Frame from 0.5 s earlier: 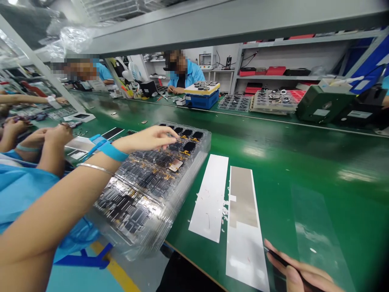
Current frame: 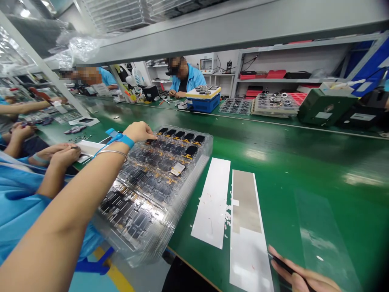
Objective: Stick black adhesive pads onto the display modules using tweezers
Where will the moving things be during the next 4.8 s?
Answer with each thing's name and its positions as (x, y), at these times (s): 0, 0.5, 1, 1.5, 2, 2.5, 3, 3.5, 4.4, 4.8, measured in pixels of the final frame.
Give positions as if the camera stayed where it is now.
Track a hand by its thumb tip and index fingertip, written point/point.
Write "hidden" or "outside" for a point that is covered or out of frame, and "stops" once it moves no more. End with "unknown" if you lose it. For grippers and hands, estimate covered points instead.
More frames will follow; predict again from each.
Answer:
black tweezers with tape wad: hidden (313, 269) (177, 160) (249, 132) (305, 151) (256, 264) (254, 264) (253, 263) (252, 266) (250, 262)
small display module: (177, 169) (177, 169) (176, 169) (241, 141) (272, 151) stops
small display module: (150, 141) (164, 144) (218, 281) (238, 244) (229, 225) (237, 227) (235, 232) (230, 228) (229, 234) (230, 232)
left hand: (157, 137)/(155, 133) (166, 148)/(164, 149) (218, 286)/(223, 290) (239, 240)/(233, 240) (236, 219)/(232, 224) (247, 226)/(246, 235) (244, 232)/(247, 241) (240, 230)/(244, 237) (238, 232)/(240, 241) (239, 231)/(244, 237)

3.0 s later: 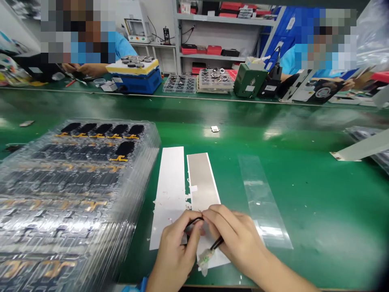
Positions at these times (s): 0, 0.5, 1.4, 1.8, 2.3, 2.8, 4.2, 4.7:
black tweezers with tape wad: (213, 248) (212, 247) (211, 253) (209, 248) (217, 213) (210, 192) (222, 215) (247, 190)
small display module: (193, 225) (189, 222) (188, 229) (189, 226) (197, 232) (197, 233) (190, 225) (201, 228)
left hand: (202, 220)/(206, 225) (198, 219)/(203, 222) (197, 221)/(201, 228) (198, 220)/(204, 222) (204, 228)/(211, 233) (201, 228)/(201, 234) (195, 219)/(193, 220) (201, 227)/(206, 228)
right hand: (210, 220)/(201, 217) (209, 217)/(203, 220) (209, 221)/(202, 217) (205, 222)/(197, 215) (203, 204)/(200, 209) (191, 201)/(199, 204) (198, 217)/(203, 229) (233, 187)/(225, 203)

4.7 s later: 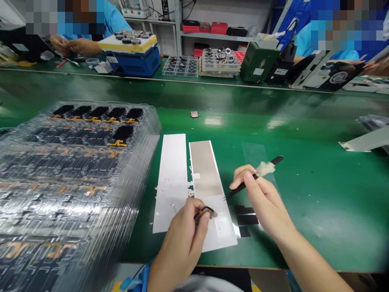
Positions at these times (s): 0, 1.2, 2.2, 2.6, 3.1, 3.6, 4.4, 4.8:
black tweezers with tape wad: (254, 178) (271, 206) (265, 218) (266, 218) (261, 216) (316, 227) (293, 235) (292, 235)
small display module: (204, 214) (200, 209) (206, 211) (207, 211) (204, 211) (229, 230) (242, 237) (241, 236)
left hand: (204, 213)/(209, 214) (205, 205)/(206, 207) (202, 201)/(208, 207) (203, 199)/(207, 207) (205, 202)/(201, 206) (233, 228)/(235, 229) (243, 238)/(245, 242) (241, 236)/(246, 240)
right hand: (240, 174)/(230, 190) (249, 201)/(251, 202) (241, 209)/(246, 214) (242, 209)/(245, 214) (241, 211)/(242, 213) (284, 221)/(290, 221) (268, 234)/(272, 232) (268, 234)/(272, 233)

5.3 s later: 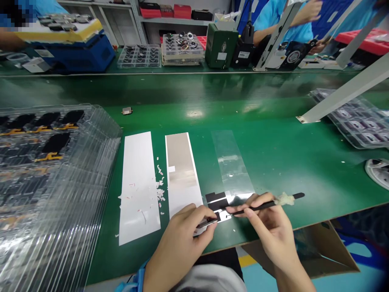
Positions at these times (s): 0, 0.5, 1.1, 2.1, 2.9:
black tweezers with tape wad: (265, 206) (257, 223) (243, 218) (238, 211) (241, 216)
small display module: (204, 226) (194, 209) (193, 206) stops
black adhesive pad: (220, 208) (197, 211) (189, 204) (190, 201) (191, 201)
left hand: (210, 221)/(216, 223) (197, 210)/(208, 200) (188, 207)/(195, 179) (188, 205)/(193, 177) (187, 205)/(193, 177)
right hand: (248, 209)/(253, 209) (222, 215)/(231, 221) (211, 207)/(218, 213) (211, 204)/(216, 208) (210, 206)/(217, 210)

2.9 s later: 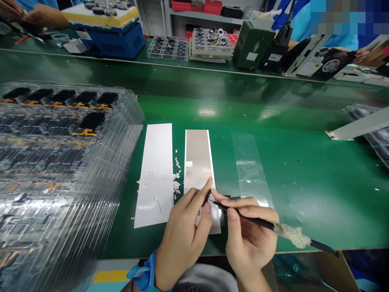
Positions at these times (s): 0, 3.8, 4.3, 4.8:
black tweezers with tape wad: (270, 226) (237, 148) (249, 150) (217, 234)
small display module: (205, 203) (216, 111) stops
small display module: (92, 122) hidden hidden (183, 205)
right hand: (233, 209)/(243, 214) (239, 148)/(240, 147) (246, 144)/(246, 148) (196, 210)/(193, 203)

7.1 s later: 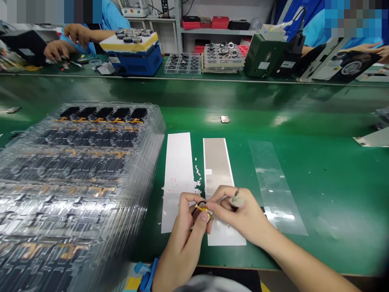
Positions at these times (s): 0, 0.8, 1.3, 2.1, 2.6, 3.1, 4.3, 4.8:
black tweezers with tape wad: (235, 203) (237, 182) (270, 177) (292, 184) (284, 221) (284, 220) (309, 236) (309, 235)
small display module: (201, 211) (201, 210) (231, 216) (232, 212) (222, 212) (222, 213) (249, 235) (249, 235)
small beige sticker: hidden hidden hidden (242, 190) (226, 211) (226, 212) hidden hidden
left hand: (203, 206)/(202, 209) (203, 205)/(201, 207) (232, 217)/(239, 209) (230, 213)/(238, 208) (217, 202)/(225, 208) (219, 202)/(226, 209) (251, 235)/(256, 239) (252, 235)/(256, 240)
right hand: (203, 207)/(210, 213) (227, 187)/(223, 200) (254, 179)/(252, 182) (268, 184)/(273, 186) (256, 211)/(263, 216) (256, 211)/(263, 216) (278, 235)/(280, 233) (277, 232)/(278, 231)

